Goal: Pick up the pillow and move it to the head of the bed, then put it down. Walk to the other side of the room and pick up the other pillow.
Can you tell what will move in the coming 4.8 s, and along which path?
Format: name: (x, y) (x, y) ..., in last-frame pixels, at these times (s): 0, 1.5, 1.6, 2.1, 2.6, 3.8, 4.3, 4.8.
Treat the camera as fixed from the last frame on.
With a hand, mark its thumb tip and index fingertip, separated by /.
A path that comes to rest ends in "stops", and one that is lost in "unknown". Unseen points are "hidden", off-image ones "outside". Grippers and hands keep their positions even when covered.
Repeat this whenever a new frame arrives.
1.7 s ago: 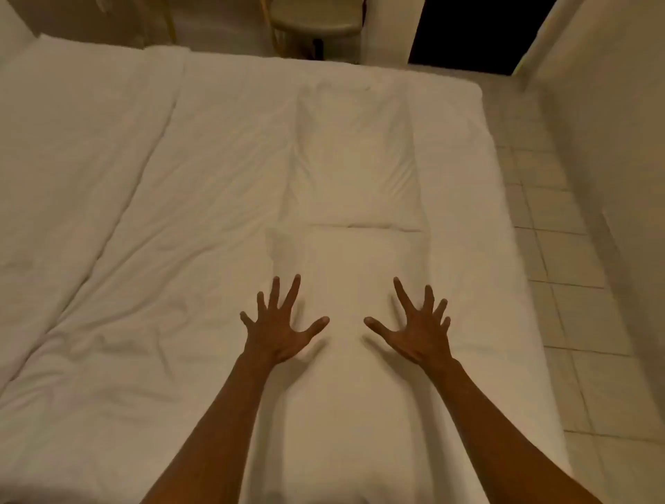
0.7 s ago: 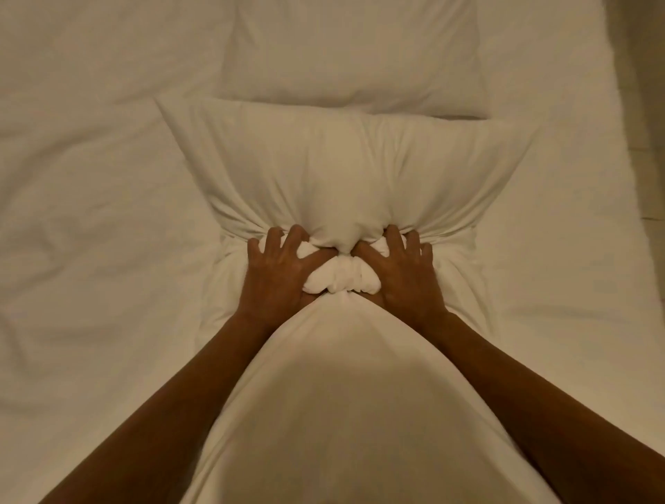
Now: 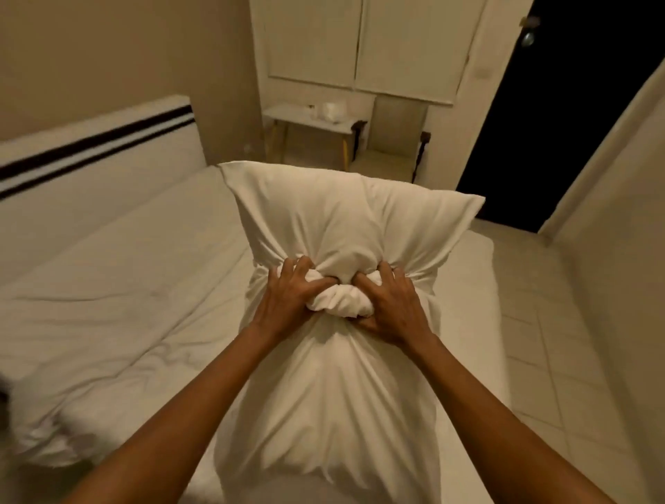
white pillow: (341, 327) outside outside outside outside (38, 278) (43, 282) (43, 282)
left hand: (328, 294)/(334, 280) outside outside outside outside (21, 282)/(29, 263) outside/(7, 244) (3, 270)/(23, 240)
right hand: (346, 316)/(359, 284) outside outside outside outside (32, 278)/(62, 263) (22, 259)/(62, 243) (53, 283)/(102, 262)

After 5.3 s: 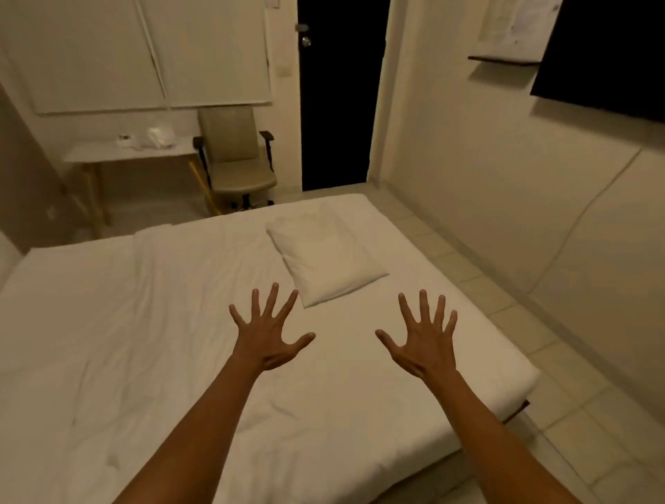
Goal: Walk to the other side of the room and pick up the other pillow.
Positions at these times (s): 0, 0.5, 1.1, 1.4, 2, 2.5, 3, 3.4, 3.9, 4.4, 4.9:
left hand: (313, 331)/(294, 288) (475, 282)/(459, 245) (621, 271)/(596, 240) (632, 246)/(607, 221) (620, 223)/(594, 204) (551, 198)/(524, 189) (498, 174)/(475, 169) (458, 152)/(437, 150) (414, 137)/(398, 137) (385, 127)/(372, 127) (362, 111)/(349, 115)
right hand: (381, 330)/(406, 294) (518, 294)/(541, 270) (645, 274)/(657, 250) (658, 250)/outside (627, 221)/(621, 200) (564, 198)/(555, 182) (503, 176)/(499, 164) (461, 154)/(457, 144) (419, 138)/(417, 130) (389, 125)/(384, 119) (365, 114)/(360, 109)

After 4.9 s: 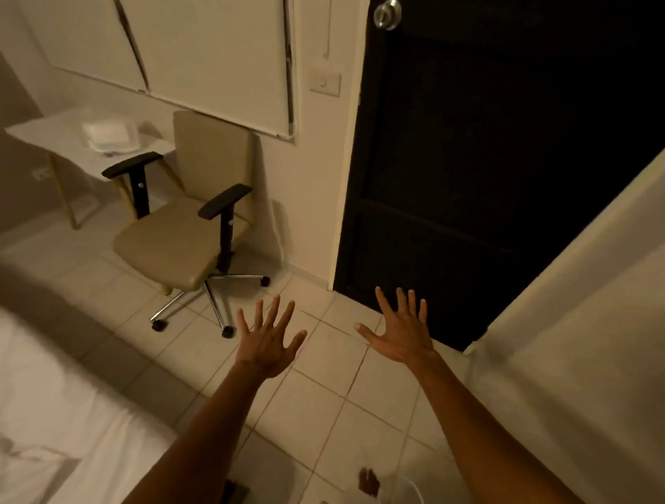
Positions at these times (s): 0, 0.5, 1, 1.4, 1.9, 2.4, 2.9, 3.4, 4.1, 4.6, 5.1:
white pillow: (29, 478) (29, 478) (29, 478) (29, 478) (29, 478) (29, 478) (29, 478) (29, 478) outside outside outside
left hand: (306, 332)/(293, 299) (280, 264)/(259, 243) (168, 254)/(134, 244) (55, 273)/outside outside outside outside outside outside outside outside
right hand: (359, 325)/(382, 287) (314, 243)/(324, 213) (202, 227)/(196, 199) (80, 234)/(57, 211) outside outside outside outside outside outside outside

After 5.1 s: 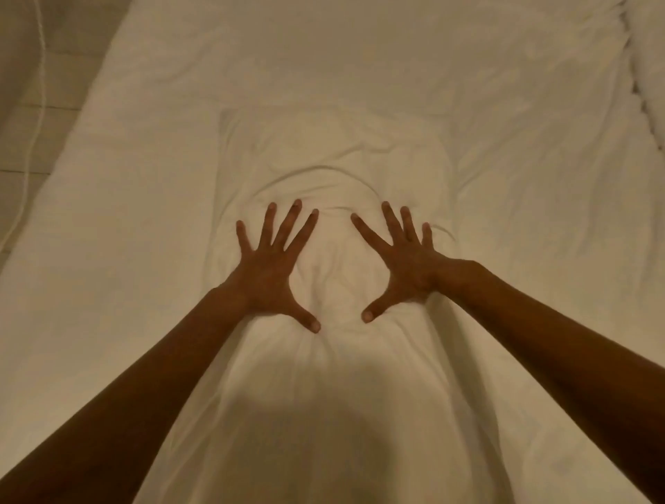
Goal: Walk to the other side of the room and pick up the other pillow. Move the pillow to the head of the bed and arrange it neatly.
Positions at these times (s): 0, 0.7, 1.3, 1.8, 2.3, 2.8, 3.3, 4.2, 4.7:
white pillow: (335, 307) (338, 300) (413, 461) hidden hidden hidden hidden outside outside
left hand: (324, 330)/(310, 214) (319, 317)/(317, 233) (370, 432)/(393, 400) unknown
right hand: (359, 318)/(358, 212) (345, 306)/(356, 229) (489, 490)/(495, 420) unknown

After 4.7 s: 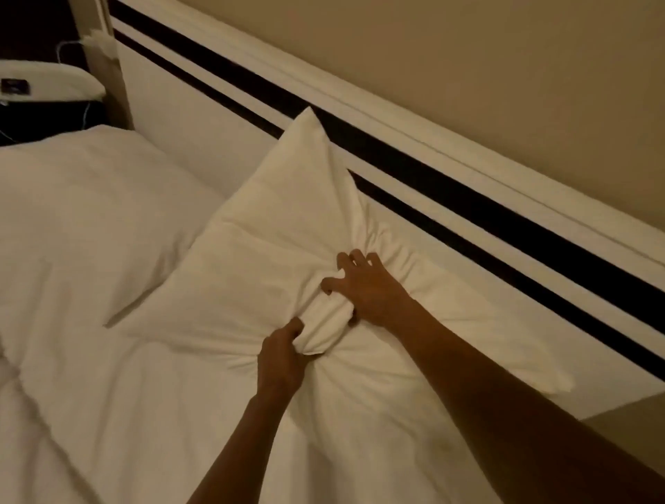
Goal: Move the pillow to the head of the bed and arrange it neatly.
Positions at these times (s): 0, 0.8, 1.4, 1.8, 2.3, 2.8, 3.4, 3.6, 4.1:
white pillow: (332, 307) (323, 335) (346, 349) (332, 371) (321, 372) (317, 372) (329, 394) (325, 398) (321, 406)
left hand: (323, 348)/(309, 335) (288, 359)/(258, 317) (256, 365)/(214, 344) (230, 356)/(211, 333) (304, 358)/(304, 322) (326, 375)/(329, 339) (212, 376)/(191, 363) (208, 385)/(187, 368) (190, 389)/(156, 360)
right hand: (348, 317)/(324, 282) (332, 332)/(354, 288) (395, 432)/(449, 425) (384, 476)/(424, 465) (331, 378)/(358, 353) (352, 398)/(386, 373) outside/(342, 436) outside/(351, 445) (298, 469)/(341, 409)

